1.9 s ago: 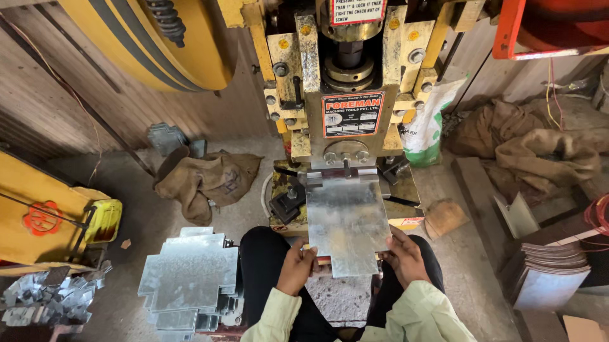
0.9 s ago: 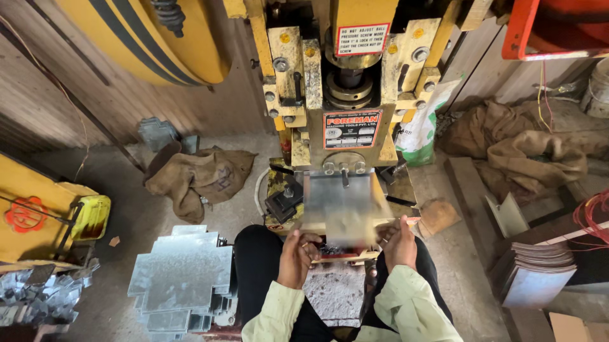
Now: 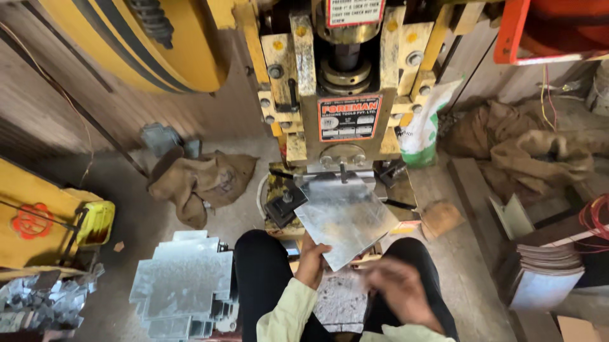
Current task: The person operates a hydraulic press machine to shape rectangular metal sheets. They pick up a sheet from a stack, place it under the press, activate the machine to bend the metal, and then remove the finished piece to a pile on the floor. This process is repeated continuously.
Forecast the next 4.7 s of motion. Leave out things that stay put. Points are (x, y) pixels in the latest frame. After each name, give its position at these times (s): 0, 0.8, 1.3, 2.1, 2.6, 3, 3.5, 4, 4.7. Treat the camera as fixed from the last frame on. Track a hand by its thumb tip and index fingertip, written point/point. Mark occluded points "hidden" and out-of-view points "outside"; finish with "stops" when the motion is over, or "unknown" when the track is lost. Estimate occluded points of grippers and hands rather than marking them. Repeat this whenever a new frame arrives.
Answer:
notched galvanized metal sheet: (344, 220) (343, 203) (345, 203) (339, 198) (343, 198) (345, 187) (346, 225) (343, 188) (348, 179)
left hand: (328, 241)/(320, 220) (308, 231)/(311, 219) (290, 226)/(313, 229) (314, 222)/(314, 212) (324, 237)/(330, 236) (343, 199)/(347, 213) (292, 217)/(312, 221) (315, 210)/(310, 197) (319, 201)/(302, 196)
right hand: (373, 277)/(365, 273) (383, 225)/(383, 207) (405, 213)/(382, 217) (356, 225)/(351, 227) (359, 223)/(355, 225) (378, 224)/(365, 225) (395, 213)/(383, 201) (365, 208)/(378, 184) (369, 203)/(393, 181)

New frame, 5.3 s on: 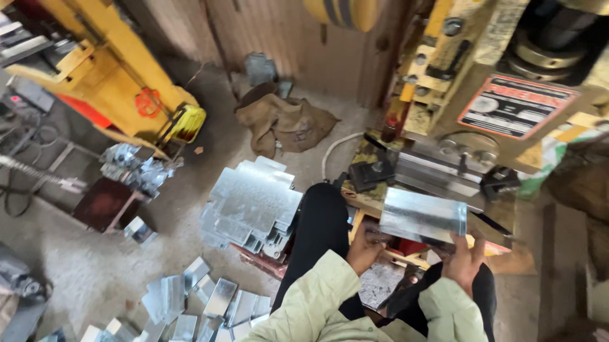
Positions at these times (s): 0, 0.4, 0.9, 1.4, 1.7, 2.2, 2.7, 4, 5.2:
notched galvanized metal sheet: (423, 217) (261, 275) hidden hidden hidden hidden hidden hidden hidden
notched galvanized metal sheet: (255, 198) (255, 198) (242, 207) (249, 215) (242, 206) (386, 233) (426, 219) (436, 197) (429, 207)
left hand: (384, 243)/(378, 228) (405, 264)/(406, 259) (297, 175)/(288, 163) (213, 240)/(194, 243) (233, 226)/(222, 220) (342, 221)/(344, 210) (378, 228)/(379, 229) (380, 204)/(394, 207) (379, 212)/(385, 207)
right hand: (458, 233)/(463, 226) (308, 271)/(306, 248) (375, 264)/(362, 258) (389, 261)/(379, 259) (392, 262)/(380, 260) (446, 277)/(433, 257) (454, 260)/(467, 244) (469, 220)/(465, 217) (466, 246)/(464, 233)

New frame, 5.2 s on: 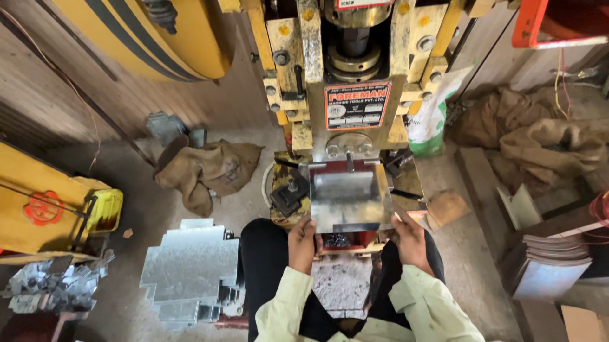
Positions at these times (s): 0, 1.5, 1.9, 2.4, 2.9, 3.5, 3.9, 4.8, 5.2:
notched galvanized metal sheet: (349, 198) (347, 188) (349, 188) (353, 191) (352, 183) (350, 177) (352, 172) (233, 295) hidden
left hand: (312, 221)/(317, 212) (319, 212)/(315, 198) (339, 236)/(347, 233) (346, 209)/(343, 223) (327, 218)/(323, 199) (320, 199)/(313, 187) (318, 197)/(304, 190) (322, 245)/(326, 241) (229, 211)/(222, 202)
right hand: (395, 216)/(390, 205) (358, 217)/(355, 217) (363, 217)/(360, 217) (405, 211)/(378, 212) (375, 209)/(395, 183) (373, 198)/(387, 179) (369, 196)/(393, 174) (275, 286)/(270, 263) (296, 271)/(284, 268)

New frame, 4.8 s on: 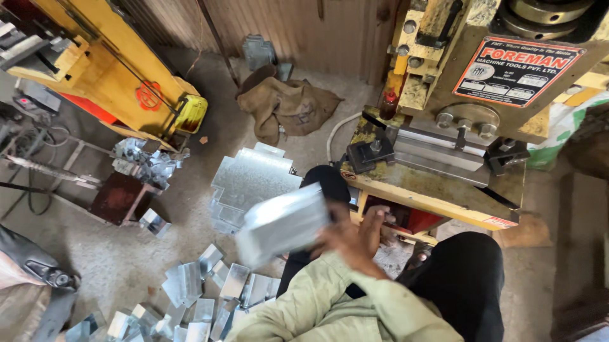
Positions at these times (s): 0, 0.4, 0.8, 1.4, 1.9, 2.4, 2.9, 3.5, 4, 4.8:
notched galvanized metal sheet: (255, 182) (255, 182) (249, 191) (240, 174) (406, 208) (427, 193) (426, 185) (426, 175) (436, 183) (424, 178)
left hand: (372, 217)/(377, 215) (300, 151)/(296, 141) (265, 194)/(256, 175) (232, 206)/(222, 199) (359, 198)/(361, 188) (378, 196)/(383, 193) (372, 187)/(383, 183) (367, 171)/(385, 180) (403, 199)/(406, 181) (381, 192)/(382, 173)
right hand: (324, 232)/(323, 211) (347, 227)/(334, 221) (381, 234)/(374, 231) (382, 233)/(373, 231) (435, 256)/(430, 230) (456, 230)/(467, 210) (474, 217)/(465, 205) (497, 188)/(467, 178) (421, 262)/(407, 258) (462, 218)/(463, 207)

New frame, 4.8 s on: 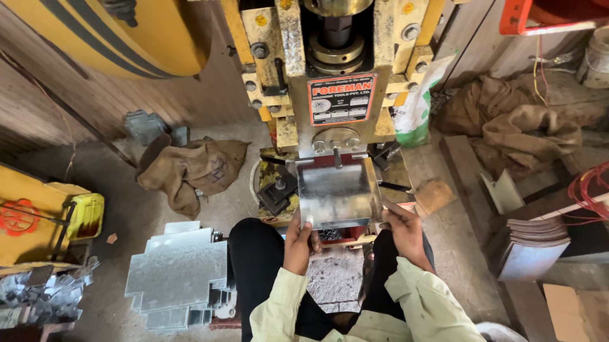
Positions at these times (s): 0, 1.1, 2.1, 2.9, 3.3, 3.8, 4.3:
notched galvanized metal sheet: (338, 195) (338, 184) (337, 174) (336, 177) (337, 174) (337, 169) (348, 198)
left hand: (309, 223)/(304, 203) (312, 214)/(312, 203) (337, 188)/(339, 203) (319, 214)/(303, 193) (310, 199)/(300, 185) (313, 195)/(291, 184) (323, 242)/(312, 228)
right hand: (386, 213)/(383, 201) (354, 211)/(350, 211) (374, 212)/(357, 215) (358, 201)/(373, 177) (361, 194)/(372, 174) (359, 190)/(372, 170) (381, 197)/(384, 192)

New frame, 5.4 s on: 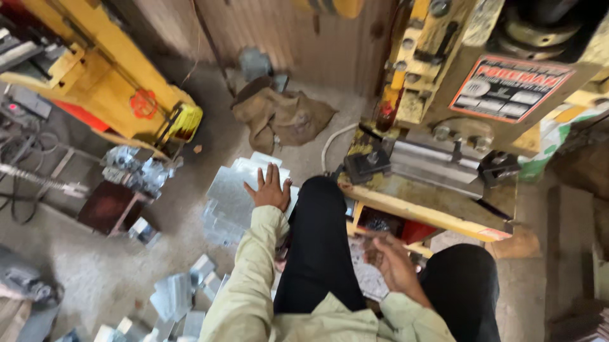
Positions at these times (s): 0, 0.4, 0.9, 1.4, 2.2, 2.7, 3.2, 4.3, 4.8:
notched galvanized metal sheet: (249, 193) (243, 199) (239, 206) (298, 166) (428, 194) (430, 192) (429, 189) (431, 196) (431, 181)
left hand: (287, 179)/(273, 163) (225, 226)/(208, 227) (232, 234)/(223, 237) (272, 194)/(272, 183) (375, 205)/(376, 209) (375, 195)/(383, 197) (365, 182)/(387, 191) (383, 188)/(386, 190) (380, 199)/(378, 188)
right hand: (376, 239)/(366, 235) (378, 238)/(369, 236) (383, 238)/(373, 236) (416, 241)/(404, 233) (457, 235)/(456, 219) (464, 225)/(458, 214) (485, 223)/(463, 213) (473, 232)/(470, 222) (453, 221)/(459, 207)

